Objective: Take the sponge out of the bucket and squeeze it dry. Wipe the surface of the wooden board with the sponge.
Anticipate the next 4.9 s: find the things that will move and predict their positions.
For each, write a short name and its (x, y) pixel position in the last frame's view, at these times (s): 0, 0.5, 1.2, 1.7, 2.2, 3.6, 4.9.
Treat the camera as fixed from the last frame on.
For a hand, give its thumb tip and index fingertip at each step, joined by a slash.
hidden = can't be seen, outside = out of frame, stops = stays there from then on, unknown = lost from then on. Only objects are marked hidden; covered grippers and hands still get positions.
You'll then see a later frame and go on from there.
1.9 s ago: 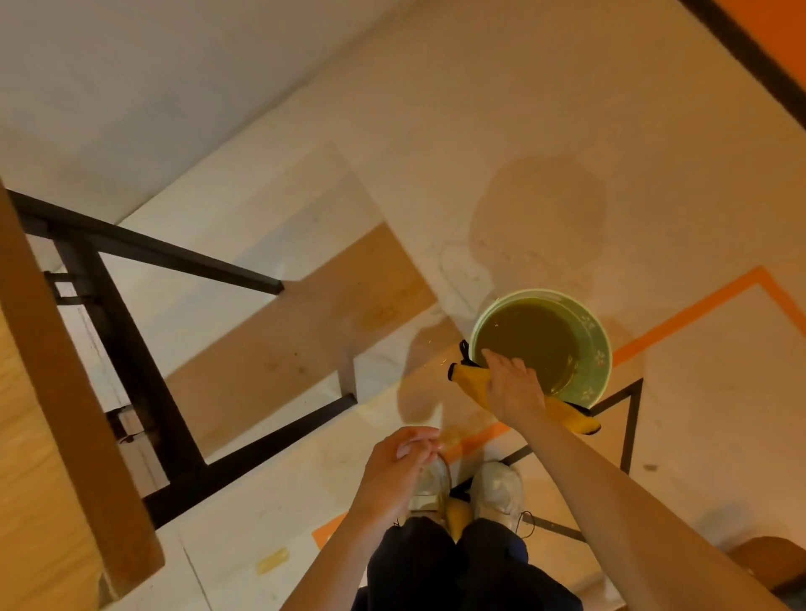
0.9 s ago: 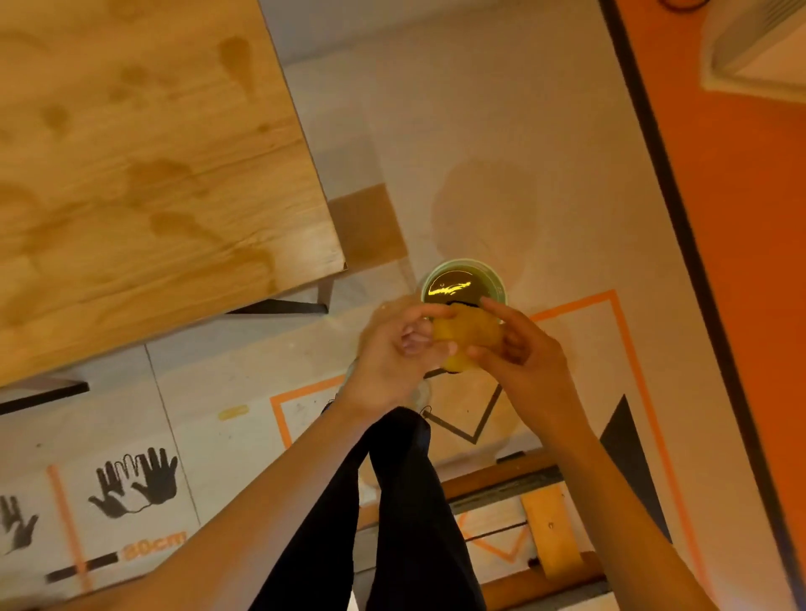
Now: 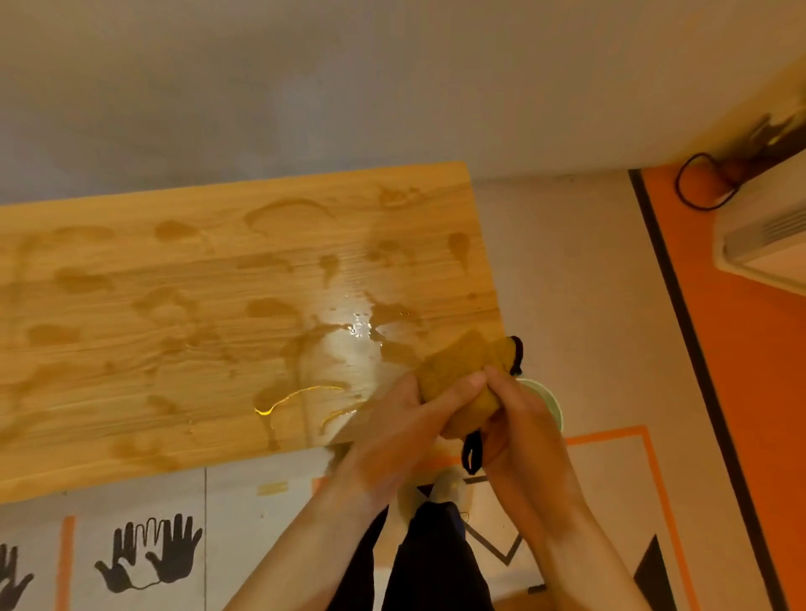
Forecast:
yellow sponge cloth with black trim: (466, 382) (437, 277) (436, 199) (442, 178) (439, 194) (363, 198) (355, 302)
left hand: (477, 374)/(487, 372) (434, 295)/(443, 257) (417, 197)/(435, 204) (344, 227)/(333, 195) (344, 227)/(333, 194) (301, 235)/(286, 202) (299, 239)/(286, 208)
right hand: (487, 365)/(451, 365) (459, 251)/(436, 256) (440, 208)/(442, 171) (417, 193)/(427, 160) (426, 213)/(430, 177) (345, 212)/(360, 177) (339, 317)/(337, 278)

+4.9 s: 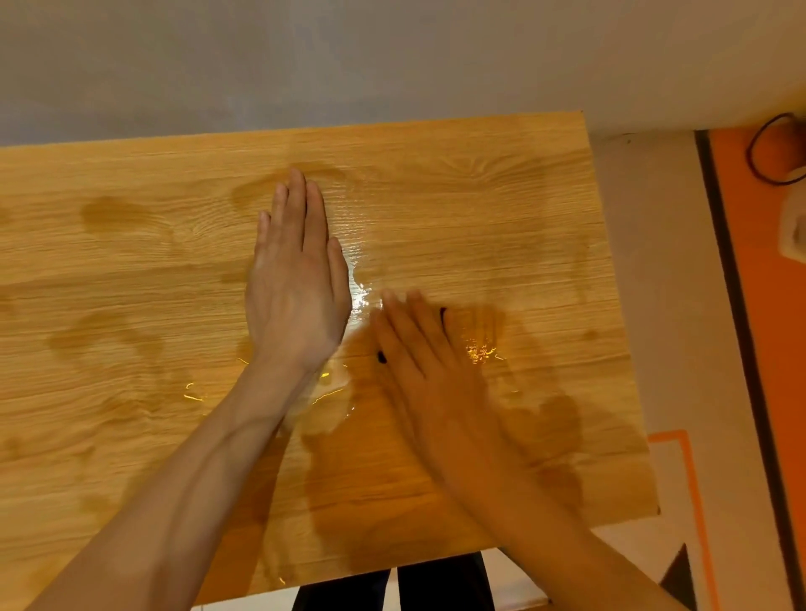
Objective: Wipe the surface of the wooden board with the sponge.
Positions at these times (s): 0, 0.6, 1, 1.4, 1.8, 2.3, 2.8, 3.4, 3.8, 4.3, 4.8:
yellow sponge cloth with black trim: (414, 343) (476, 224) (509, 263) (566, 317) (608, 324) (601, 252) (556, 344) (574, 400) (637, 408) (607, 427) (631, 469)
left hand: (322, 233)/(300, 180) (325, 233)/(301, 180) (325, 235)/(302, 180) (328, 234)/(305, 179) (330, 234)/(304, 180) (333, 349)/(314, 288) (327, 362)/(310, 303) (333, 363)/(307, 305) (332, 386)/(314, 324) (331, 424)/(312, 362) (327, 423)/(310, 361)
right hand: (385, 360)/(385, 301) (449, 238)/(453, 182) (485, 278)/(484, 224) (537, 331)/(533, 277) (576, 333)/(573, 282) (576, 257)/(587, 204) (527, 360)/(537, 303) (577, 423)/(570, 349) (615, 408)/(633, 356) (563, 440)/(589, 385) (602, 479)/(632, 438)

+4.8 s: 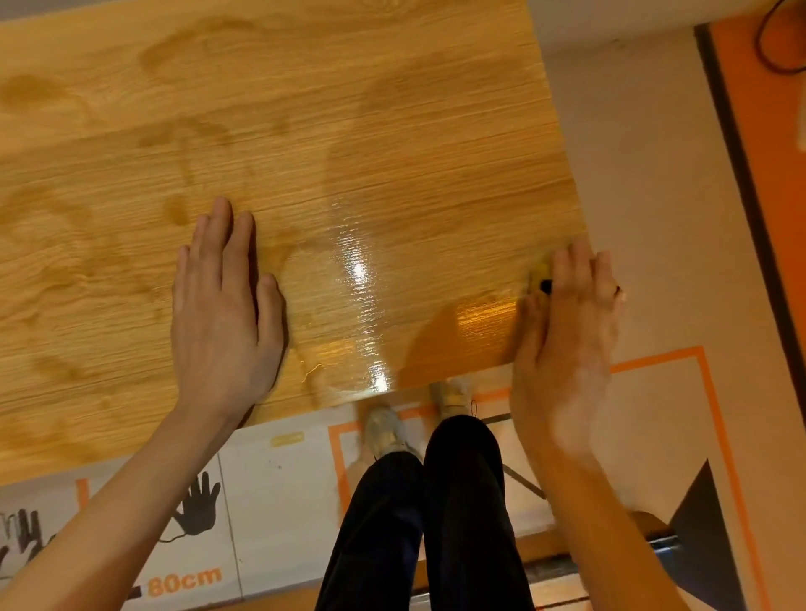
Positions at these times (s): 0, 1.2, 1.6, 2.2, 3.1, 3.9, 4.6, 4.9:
yellow sponge cloth with black trim: (576, 287) (624, 244) outside (535, 1) outside outside outside (123, 95)
left hand: (257, 272)/(235, 215) (258, 272)/(233, 207) (265, 274)/(234, 224) (270, 257)/(240, 239) (108, 170)/(75, 117) (108, 166)/(72, 115) (15, 201)/outside (12, 197)/outside
right hand: (547, 305)/(574, 256) (611, 240)/(583, 238) outside/(516, 16) outside/(511, 9) outside outside/(99, 13) outside/(65, 5) (114, 118)/(101, 70)

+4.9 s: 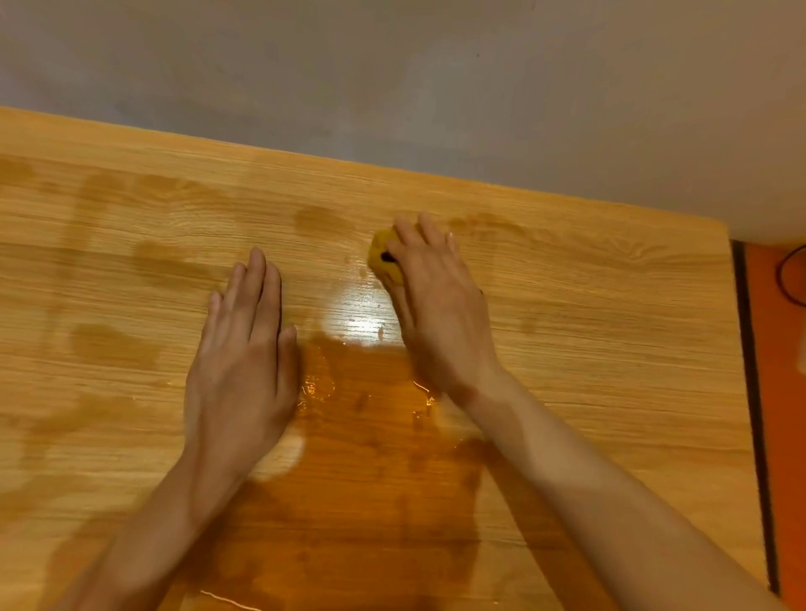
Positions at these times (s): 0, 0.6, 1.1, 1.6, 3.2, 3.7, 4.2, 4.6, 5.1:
yellow sponge cloth with black trim: (408, 258) (455, 189) (490, 234) (508, 322) (521, 347) (543, 369) (565, 390) (540, 371) (481, 424)
right hand: (393, 275)/(397, 231) (436, 194)/(444, 151) (473, 246)/(487, 199) (487, 342)/(496, 287) (484, 351)/(501, 308) unknown

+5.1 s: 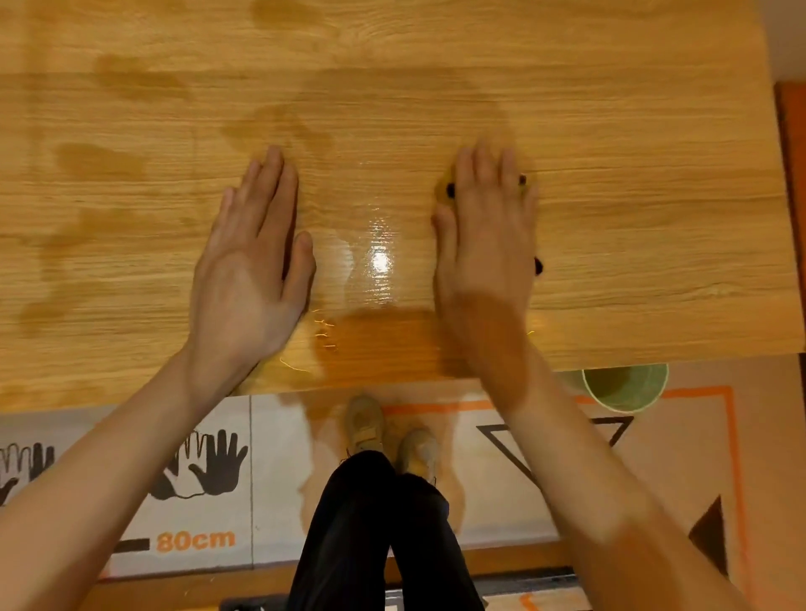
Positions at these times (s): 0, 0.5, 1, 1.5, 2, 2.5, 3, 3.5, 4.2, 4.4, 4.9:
yellow sponge cloth with black trim: (484, 193) (492, 246) (488, 345) (477, 338) (527, 349) (472, 356) (398, 359) (357, 367) (197, 372) (314, 368) (211, 367)
left hand: (301, 228)/(281, 161) (301, 225)/(281, 156) (302, 224)/(283, 156) (326, 284)/(302, 218) (317, 282)/(298, 214) (316, 284)/(298, 209) (286, 276)/(288, 215) (143, 283)/(140, 220) (142, 280)/(136, 218) (118, 291)/(90, 218) (110, 290)/(89, 221)
right hand: (452, 211)/(482, 146) (470, 251)/(477, 189) (461, 372)/(458, 313) (455, 361)/(447, 314) (484, 353)/(510, 310) (431, 362)/(468, 325) (359, 357)/(387, 337) (335, 362)/(333, 350) (202, 387)/(162, 347) (298, 390)/(272, 344) (200, 398)/(168, 346)

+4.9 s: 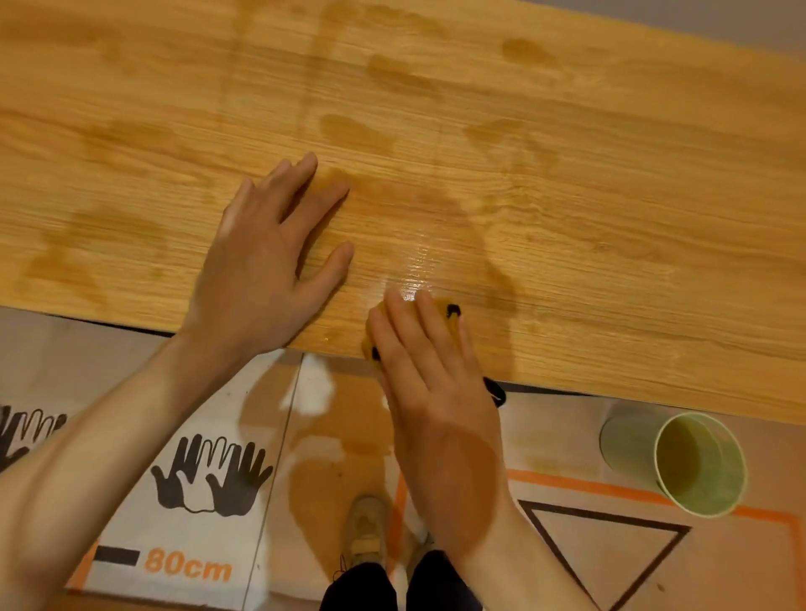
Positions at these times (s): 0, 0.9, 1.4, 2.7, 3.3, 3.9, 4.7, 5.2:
yellow sponge cloth with black trim: (414, 336) (450, 322) (487, 239) (509, 176) (438, 132) (599, 99) (493, 81) (537, 48)
left hand: (348, 240)/(339, 178) (338, 236)/(336, 179) (329, 226)/(336, 175) (323, 231)/(327, 184) (322, 230)/(331, 178) (323, 233)/(332, 184) (326, 120)/(323, 86) (330, 117)/(325, 85)
right hand: (391, 366)/(384, 304) (419, 344)/(421, 289) (456, 247)/(458, 201) (475, 196)/(473, 151) (415, 148)/(410, 108) (581, 100)/(599, 73) (471, 93)/(476, 54) (512, 62)/(520, 25)

